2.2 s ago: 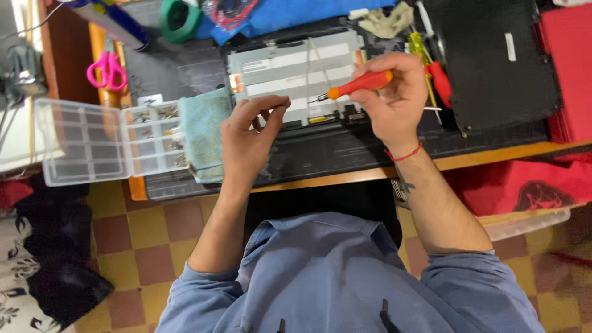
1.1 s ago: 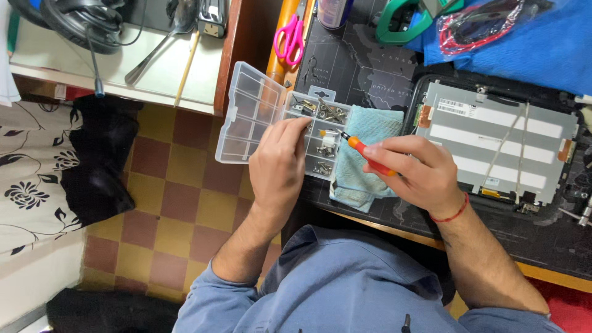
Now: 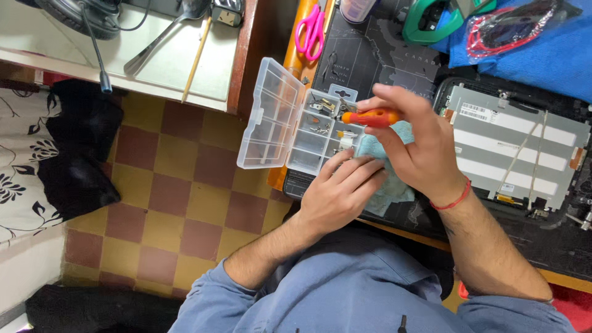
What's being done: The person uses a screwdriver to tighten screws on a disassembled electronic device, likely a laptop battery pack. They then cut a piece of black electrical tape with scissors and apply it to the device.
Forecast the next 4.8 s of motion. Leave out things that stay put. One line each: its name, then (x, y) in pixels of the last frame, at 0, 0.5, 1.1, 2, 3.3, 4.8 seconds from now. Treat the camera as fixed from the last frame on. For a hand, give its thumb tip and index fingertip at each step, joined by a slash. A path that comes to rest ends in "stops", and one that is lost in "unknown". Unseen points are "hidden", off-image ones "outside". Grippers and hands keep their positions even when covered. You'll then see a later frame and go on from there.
orange-red screwdriver: (368, 117) (345, 117) (336, 118) (351, 110) (383, 110) (571, 195)
left hand: (373, 178)/(385, 174) (372, 170)/(382, 167) (372, 171)/(378, 168) (373, 171)/(383, 166) (324, 139)/(331, 126) (464, 182)/(480, 177)
right hand: (371, 126)/(380, 93) (349, 122)/(350, 101) (341, 122)/(337, 106) (351, 117)/(358, 90) (385, 115)/(407, 86) outside

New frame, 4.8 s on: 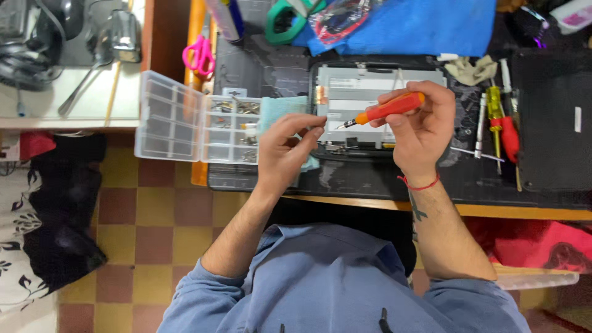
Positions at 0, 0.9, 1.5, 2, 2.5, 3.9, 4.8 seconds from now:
orange-red screwdriver: (383, 110) (497, 111) (485, 113) (488, 115) (483, 117) (487, 115) (487, 130)
left hand: (318, 126)/(322, 117) (417, 109)/(420, 108) (414, 109)/(413, 106) (416, 107)/(417, 106) (411, 107)/(414, 108) (422, 109)/(423, 102) (434, 148)/(425, 146)
right hand: (393, 113)/(412, 83) (501, 115)/(542, 89) (493, 121)/(523, 100) (495, 123)/(529, 102) (492, 124)/(518, 109) (467, 121)/(525, 97) (471, 137)/(505, 111)

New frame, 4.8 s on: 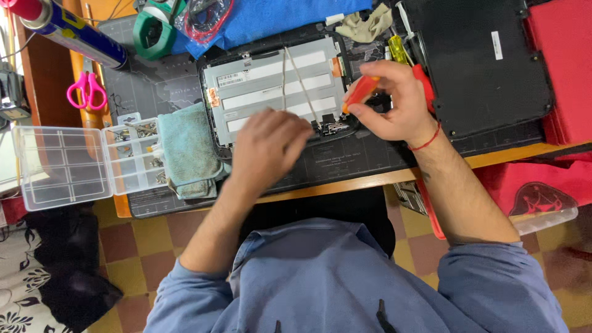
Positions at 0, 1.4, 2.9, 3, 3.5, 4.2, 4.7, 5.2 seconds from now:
orange-red screwdriver: (358, 94) (353, 103) (339, 116) (339, 116) (344, 117) (346, 113) (342, 114) (341, 113)
left hand: (312, 127)/(306, 128) (325, 134)/(329, 128) stops
right hand: (350, 105)/(364, 70) (339, 113)/(350, 91) (340, 118)/(335, 108) (344, 117)/(334, 108) (341, 120)/(340, 109) (339, 116)/(343, 104) stops

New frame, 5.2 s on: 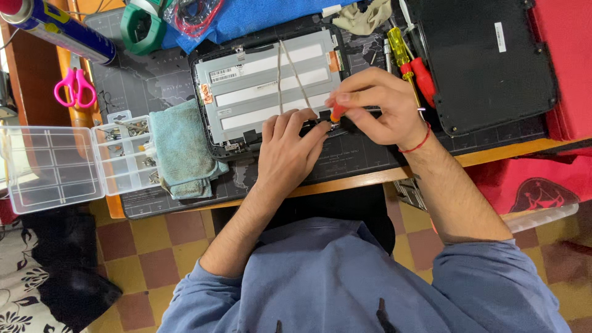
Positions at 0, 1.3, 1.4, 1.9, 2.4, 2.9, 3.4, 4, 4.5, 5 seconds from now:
orange-red screwdriver: (338, 110) (337, 114) (336, 114) (337, 113) (336, 117) (338, 119) (338, 111) (354, 97) stops
right hand: (339, 111)/(335, 102) (335, 112)/(332, 105) (332, 118)/(334, 106) (332, 117)/(337, 103) (337, 120)/(339, 108) (339, 119)/(338, 107) (333, 116)/(334, 93) (356, 99)/(360, 74) stops

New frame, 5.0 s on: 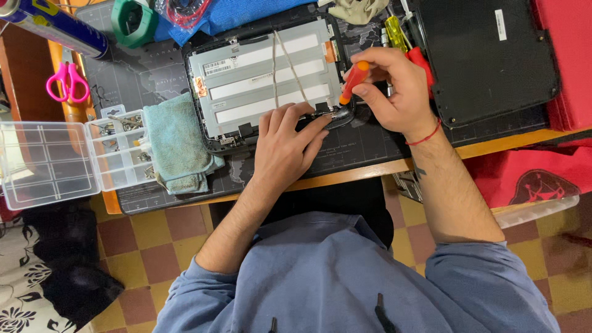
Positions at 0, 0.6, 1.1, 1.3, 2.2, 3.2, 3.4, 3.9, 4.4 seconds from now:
orange-red screwdriver: (353, 82) (353, 81) (352, 89) (352, 89) (346, 100) (349, 100) (347, 99) (345, 100) (348, 94)
right hand: (355, 83)/(358, 58) (354, 83)/(357, 58) (354, 91)/(357, 65) (353, 94)/(356, 67) (341, 107)/(350, 93) (347, 106)/(356, 95) (346, 104)/(354, 93) (338, 112)/(347, 93) (337, 106)/(357, 83)

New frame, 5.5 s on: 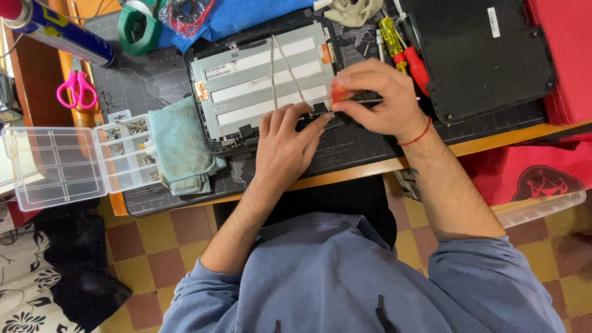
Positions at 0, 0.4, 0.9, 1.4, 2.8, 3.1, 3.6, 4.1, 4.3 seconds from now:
orange-red screwdriver: (339, 93) (350, 86) (357, 76) (369, 58) (361, 68) stops
left hand: (319, 127)/(327, 115) (318, 127)/(322, 116) (327, 120)/(324, 115) (324, 117)/(321, 111) (323, 111)/(315, 119) (324, 111)/(316, 118) (322, 110)/(315, 117) (305, 111)/(303, 98) (300, 113)/(299, 99)
right hand: (332, 104)/(339, 82) (340, 96)/(359, 69) (348, 82)/(371, 56) (366, 65)/(392, 36) (357, 78)/(380, 52) (358, 79)/(379, 53) (357, 71)/(371, 45) (359, 73)/(380, 45) (361, 74)/(385, 48)

